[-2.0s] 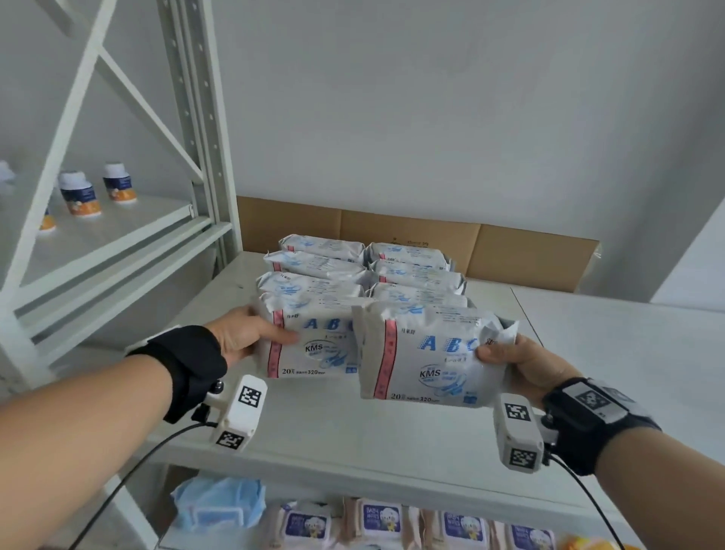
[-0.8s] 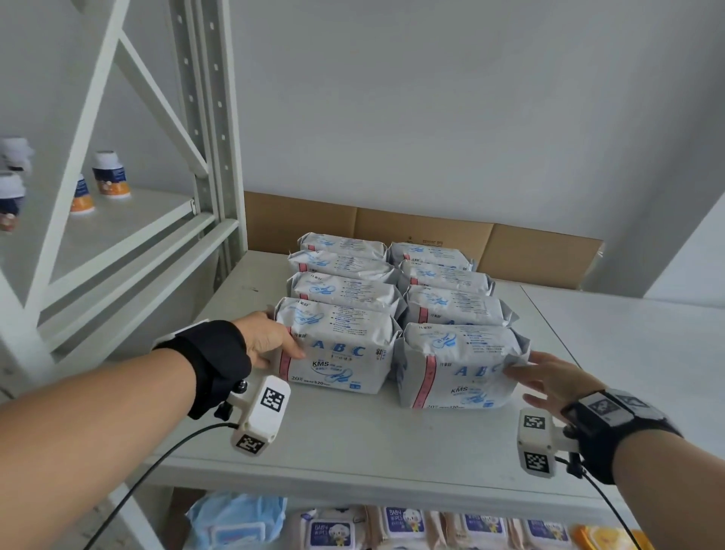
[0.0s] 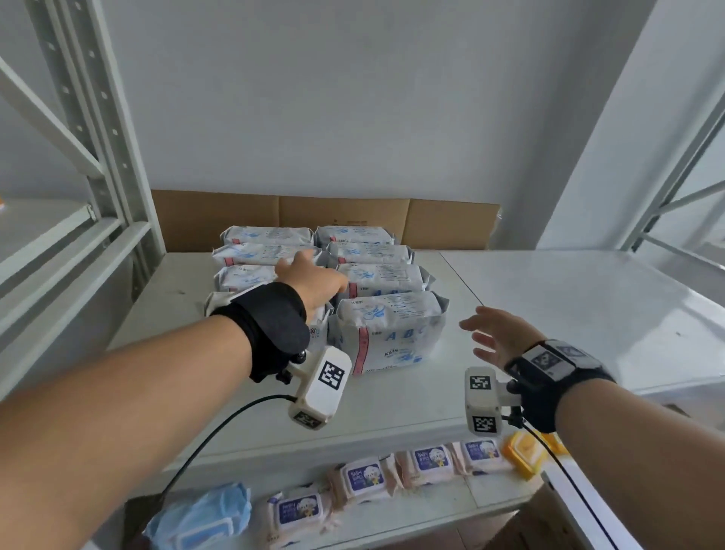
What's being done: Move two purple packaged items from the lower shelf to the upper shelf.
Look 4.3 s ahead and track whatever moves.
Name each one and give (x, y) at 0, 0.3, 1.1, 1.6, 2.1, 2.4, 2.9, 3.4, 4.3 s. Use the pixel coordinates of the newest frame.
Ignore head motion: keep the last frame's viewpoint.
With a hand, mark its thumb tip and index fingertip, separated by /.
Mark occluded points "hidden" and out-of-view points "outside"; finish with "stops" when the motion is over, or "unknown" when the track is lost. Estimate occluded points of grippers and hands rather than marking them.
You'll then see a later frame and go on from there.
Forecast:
purple pad pack: hidden outside outside outside outside outside outside outside (709, 414)
left hand: (340, 286)/(315, 253) (465, 324)/(451, 286) outside outside outside outside outside outside (717, 409)/(645, 401)
right hand: (461, 328)/(468, 310) (548, 371)/(548, 349) outside outside outside outside outside outside outside

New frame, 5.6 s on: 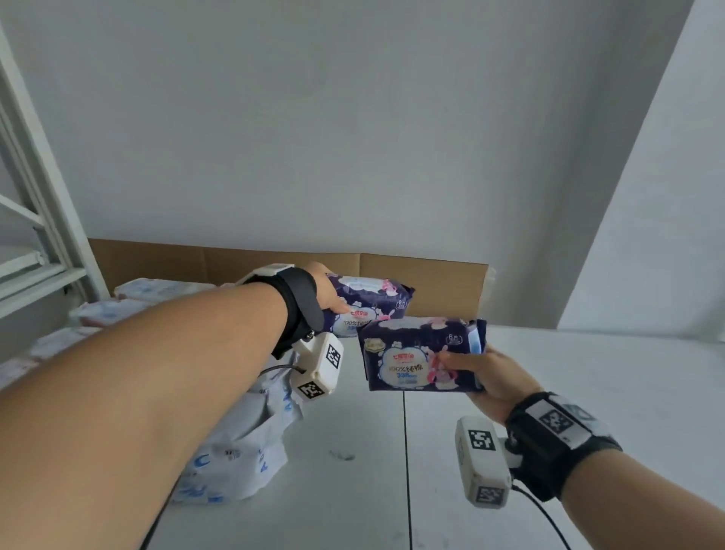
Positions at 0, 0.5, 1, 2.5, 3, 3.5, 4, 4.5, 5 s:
purple pad pack: (421, 355) (378, 355) (366, 349) stops
purple pad pack: (367, 303) (373, 316) (374, 317) (368, 307) stops
left hand: (355, 308)/(335, 290) (348, 321)/(339, 306) (334, 320)/(331, 317) outside outside outside outside outside outside
right hand: (436, 364)/(434, 339) (391, 374)/(394, 349) (373, 371)/(377, 347) unknown

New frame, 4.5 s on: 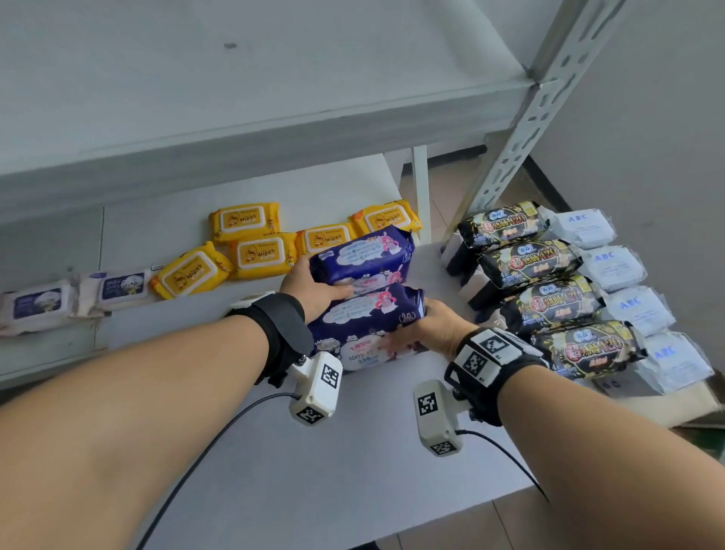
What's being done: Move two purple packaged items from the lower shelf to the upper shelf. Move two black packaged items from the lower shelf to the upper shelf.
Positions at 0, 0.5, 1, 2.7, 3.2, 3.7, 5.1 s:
purple pad pack: (365, 325) (216, 312) hidden outside outside outside hidden
purple pad pack: (362, 260) (180, 255) outside hidden hidden outside outside
left hand: (357, 285)/(324, 261) (157, 310)/(156, 281) outside unknown
right hand: (382, 349)/(378, 319) (249, 277)/(227, 283) unknown

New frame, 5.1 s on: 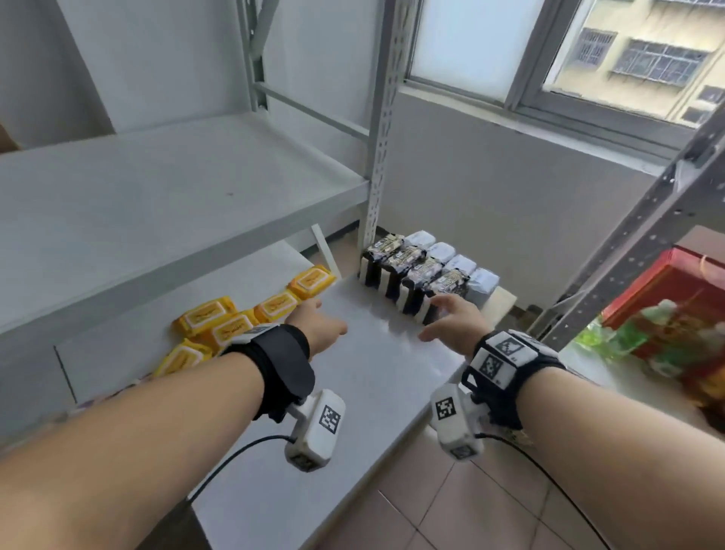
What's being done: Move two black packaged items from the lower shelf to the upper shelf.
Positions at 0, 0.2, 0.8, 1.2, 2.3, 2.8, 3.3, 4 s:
black and gold pad pack: (443, 290) (443, 290) (443, 292) (435, 300) (365, 277) (239, 239) outside outside
black and gold pad pack: (419, 281) (419, 281) (419, 281) (416, 280) (302, 291) (99, 261) outside outside
left hand: (346, 323)/(318, 298) (382, 310)/(353, 289) (416, 285)/(392, 280) (423, 294)/(398, 290) (311, 300)/(294, 316) (134, 287)/(138, 305) outside outside
right hand: (420, 337)/(431, 302) (444, 321)/(453, 291) (463, 287)/(459, 268) (452, 295)/(441, 275) (369, 259)/(370, 266) (271, 213)/(243, 226) outside outside

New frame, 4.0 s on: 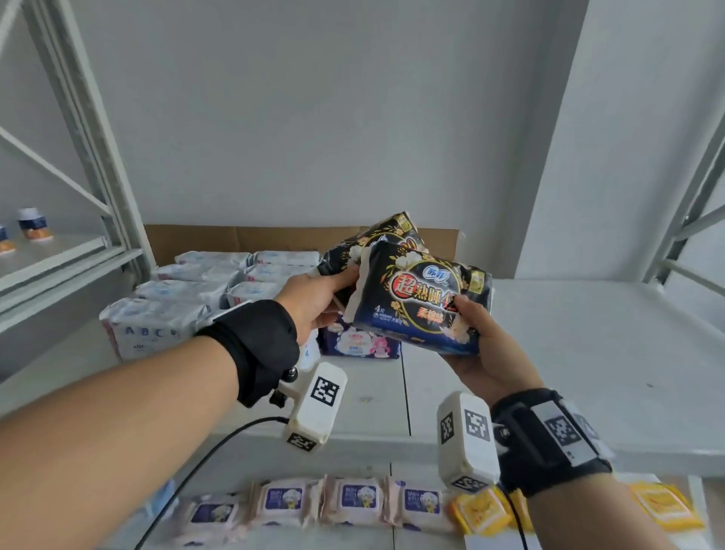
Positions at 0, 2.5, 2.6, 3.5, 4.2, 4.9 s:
black and gold pad pack: (421, 297) (438, 288) stops
black and gold pad pack: (368, 242) hidden (440, 257) (424, 260) stops
right hand: (456, 297)/(439, 296) (459, 299)/(461, 285) (467, 299)/(472, 284) (674, 535)/(691, 518) outside outside

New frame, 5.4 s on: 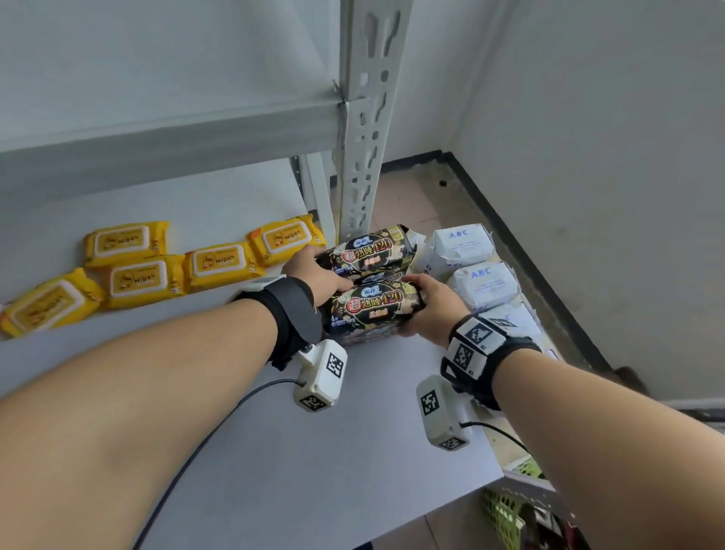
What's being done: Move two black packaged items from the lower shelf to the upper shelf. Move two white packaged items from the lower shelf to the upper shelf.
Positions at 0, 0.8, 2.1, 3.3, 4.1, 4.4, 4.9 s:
black and gold pad pack: (372, 308) (297, 332) hidden outside outside stops
black and gold pad pack: (368, 253) (225, 281) hidden hidden outside stops
left hand: (354, 282)/(323, 249) (207, 313)/(196, 314) unknown
right hand: (396, 333)/(399, 281) (313, 312)/(318, 314) unknown

